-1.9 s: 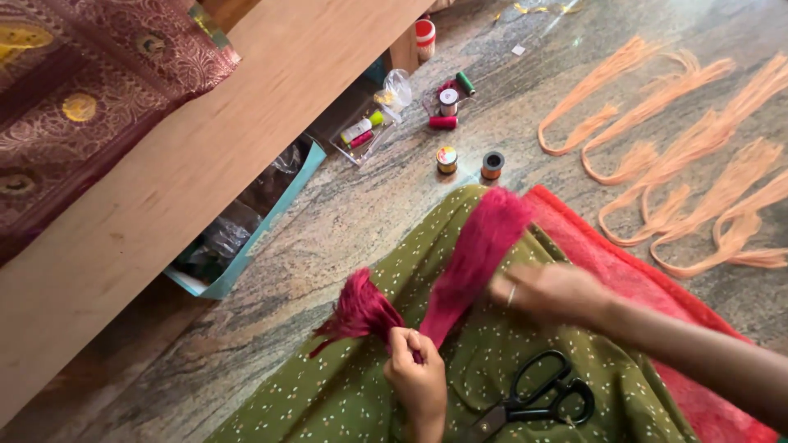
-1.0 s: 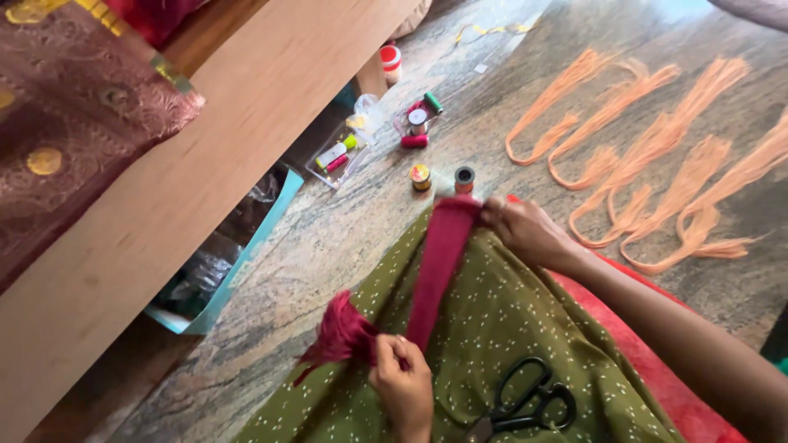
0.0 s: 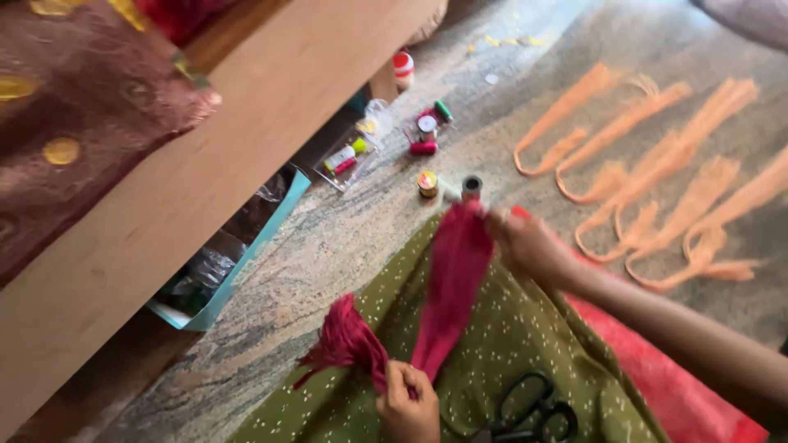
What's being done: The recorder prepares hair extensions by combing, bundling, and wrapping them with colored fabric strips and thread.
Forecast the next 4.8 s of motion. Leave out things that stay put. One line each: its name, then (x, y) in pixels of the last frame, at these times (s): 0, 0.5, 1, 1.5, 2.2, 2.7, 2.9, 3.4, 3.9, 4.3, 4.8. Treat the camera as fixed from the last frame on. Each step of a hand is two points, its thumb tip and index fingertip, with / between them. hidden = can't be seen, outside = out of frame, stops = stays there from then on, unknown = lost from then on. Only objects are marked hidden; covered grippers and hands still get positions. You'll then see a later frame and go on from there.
magenta thread bundle: (437, 332) (437, 345) (428, 347) (426, 350) (412, 350) (416, 351) (415, 350) (417, 351) (417, 346) (414, 351) (413, 355)
small brown comb: (468, 206) (489, 194) (458, 198) (497, 169) (483, 220) (464, 217) (471, 227) (491, 196) (454, 288) (418, 354) (436, 267)
left hand: (404, 369)/(408, 376) (400, 380)/(405, 390) (399, 385)/(403, 391) (391, 391)/(391, 405) (374, 394)/(372, 405) (386, 392)/(388, 400) (384, 388)/(387, 396) (384, 388)/(387, 396) (379, 388)/(380, 395) (387, 394)/(386, 406) (388, 392)/(389, 401)
right hand: (495, 244)/(495, 238) (506, 218)/(507, 214) (482, 217)/(481, 216) (509, 207)/(510, 209) (497, 209)/(504, 206) (489, 231)/(484, 220) (492, 234)/(493, 232) (507, 218)/(506, 220) (499, 300)/(481, 287) (468, 343)/(453, 334) (474, 276)/(466, 264)

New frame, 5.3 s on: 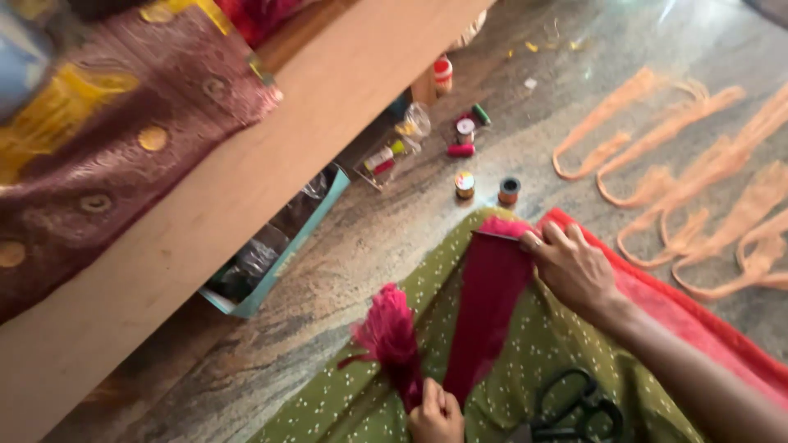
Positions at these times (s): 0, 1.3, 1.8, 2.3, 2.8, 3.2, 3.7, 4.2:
magenta thread bundle: (469, 353) (464, 361) (461, 353) (457, 356) (447, 356) (446, 358) (452, 357) (453, 355)
small brown comb: (499, 237) (487, 262) (511, 229) (530, 194) (490, 283) (485, 284) (485, 305) (524, 234)
left hand: (435, 394)/(437, 399) (428, 401)/(431, 408) (429, 394)/(430, 393) (434, 400)/(423, 383) (428, 394)/(422, 386) (429, 396)/(422, 388) (436, 396)/(429, 392) (436, 392)/(429, 387)
right hand: (536, 259)/(525, 238) (529, 256)/(525, 242) (540, 238)/(534, 224) (542, 226)/(543, 217) (529, 266)/(519, 260) (521, 294)/(514, 281) (521, 298)/(523, 293) (543, 259)/(545, 258)

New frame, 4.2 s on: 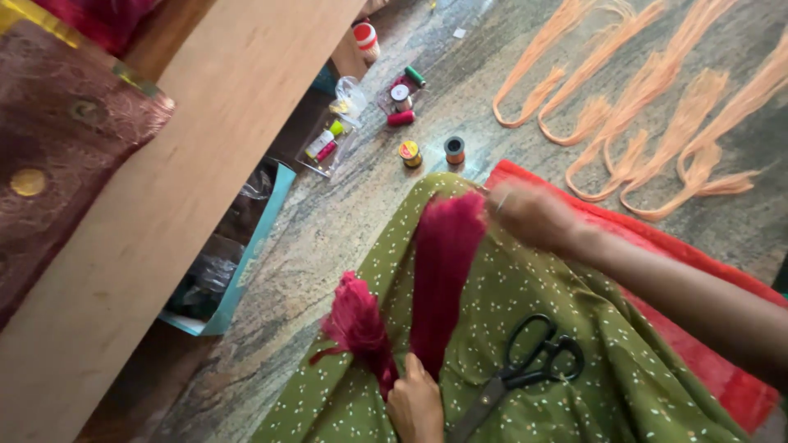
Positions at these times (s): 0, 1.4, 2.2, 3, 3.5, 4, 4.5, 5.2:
magenta thread bundle: (432, 324) (431, 323) (437, 323) (405, 322) (365, 373) (328, 367) outside (403, 300)
small brown comb: (474, 190) (498, 101) (466, 194) (592, 266) (592, 266) (592, 266) (592, 266) (580, 223)
left hand: (421, 364)/(414, 361) (424, 364)/(416, 363) (428, 368)/(421, 366) (374, 354)/(369, 376) (274, 402)/(262, 414) (323, 354)/(350, 326) outside (274, 378)/(284, 385)
right hand: (497, 211)/(499, 209) (501, 146)/(507, 140) (500, 198)/(505, 196) (460, 315)/(419, 258) (459, 310)/(459, 305) (295, 346)/(314, 334) outside (577, 232)/(581, 224)

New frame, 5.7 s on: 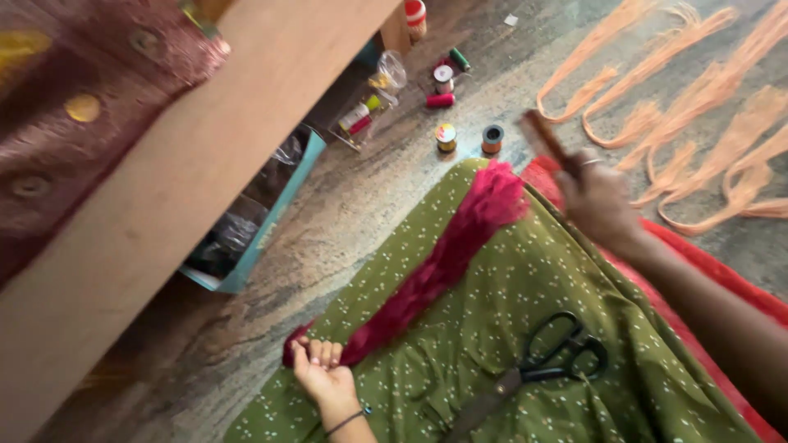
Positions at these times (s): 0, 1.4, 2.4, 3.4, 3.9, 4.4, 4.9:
magenta thread bundle: (419, 290) (401, 278) (400, 286) (399, 292) (399, 282) (407, 277) (408, 280)
small brown comb: (550, 143) (481, 179) (441, 205) (394, 249) (430, 196) (445, 199) (476, 163)
left hand: (292, 340)/(305, 342) (293, 350)/(314, 343) (296, 351)/(315, 353) (304, 353)/(325, 349) (304, 346)/(321, 340) (311, 344)/(325, 336) (314, 346)/(326, 340)
right hand: (555, 175)/(557, 179) (521, 191)/(525, 183) (501, 227)/(467, 211) (446, 259)/(414, 233) (481, 227)/(452, 192) (498, 212)/(467, 183) (509, 172)/(501, 151)

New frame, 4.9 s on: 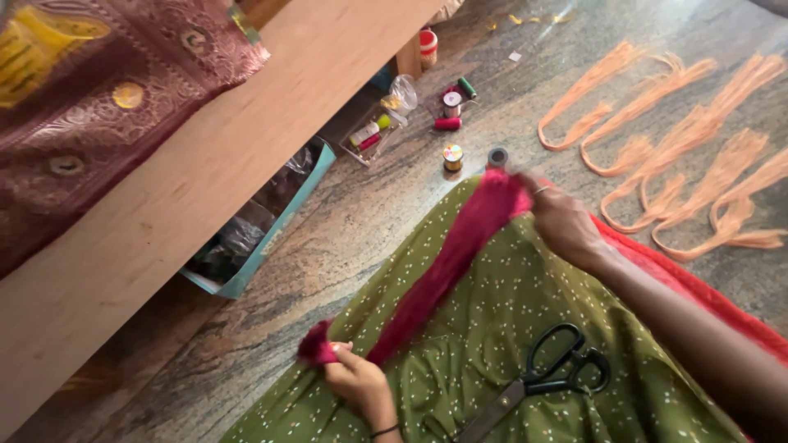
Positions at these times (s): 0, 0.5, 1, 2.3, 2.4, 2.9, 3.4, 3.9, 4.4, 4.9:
magenta thread bundle: (428, 288) (431, 290) (425, 293) (422, 279) (427, 279) (435, 275) (427, 269) (428, 277) (423, 290) (421, 292)
small brown comb: (513, 175) (504, 194) (510, 178) (509, 202) (524, 181) (482, 252) (516, 195) (453, 222) (457, 241) (433, 278)
left hand: (334, 347)/(344, 343) (330, 351)/(334, 345) (330, 354)/(338, 354) (327, 350)/(340, 346) (341, 333)/(359, 330) (349, 328)/(371, 329) (341, 333)/(360, 334) (352, 337)/(371, 337) (333, 354)/(355, 354) (330, 356)/(346, 353)
right hand: (536, 189)/(529, 169) (536, 208)/(516, 180) (529, 203)/(528, 179) (555, 223)/(524, 196) (565, 198)/(538, 173) (528, 251)/(516, 235) (524, 231)/(517, 219) (491, 228)/(486, 216) (496, 254)/(478, 238) (489, 262)/(471, 253)

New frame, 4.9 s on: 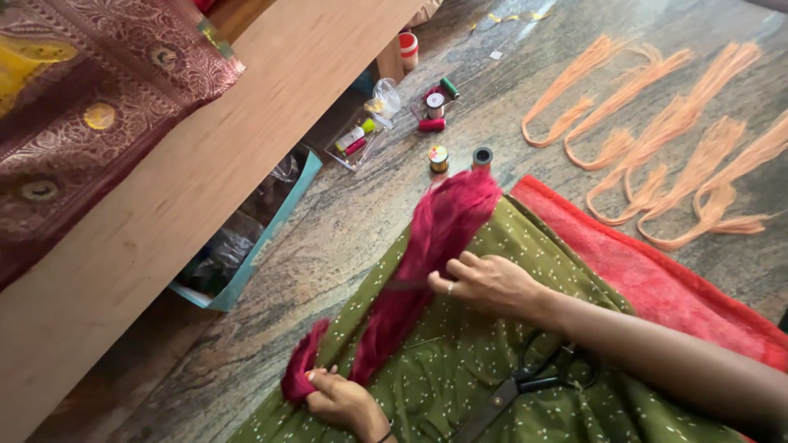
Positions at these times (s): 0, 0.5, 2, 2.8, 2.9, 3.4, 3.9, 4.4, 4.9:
small brown comb: (409, 285) (437, 218) (497, 182) (486, 170) (509, 155) (484, 185) (495, 173) (526, 162) (460, 210)
left hand: (310, 372)/(327, 367) (305, 376)/(326, 370) (294, 375)/(310, 380) (287, 382)/(303, 383) (287, 381)/(304, 383) (290, 379)/(306, 381) (289, 380)/(304, 384) (288, 376)/(302, 385) (284, 373)/(295, 384)
right hand: (464, 265)/(446, 258) (475, 233)/(455, 218) (513, 208)/(515, 202) (495, 199)/(498, 190) (505, 186)/(507, 181) (487, 201)/(481, 189) (504, 208)/(501, 201) (516, 192)/(516, 183) (498, 211)/(497, 201)

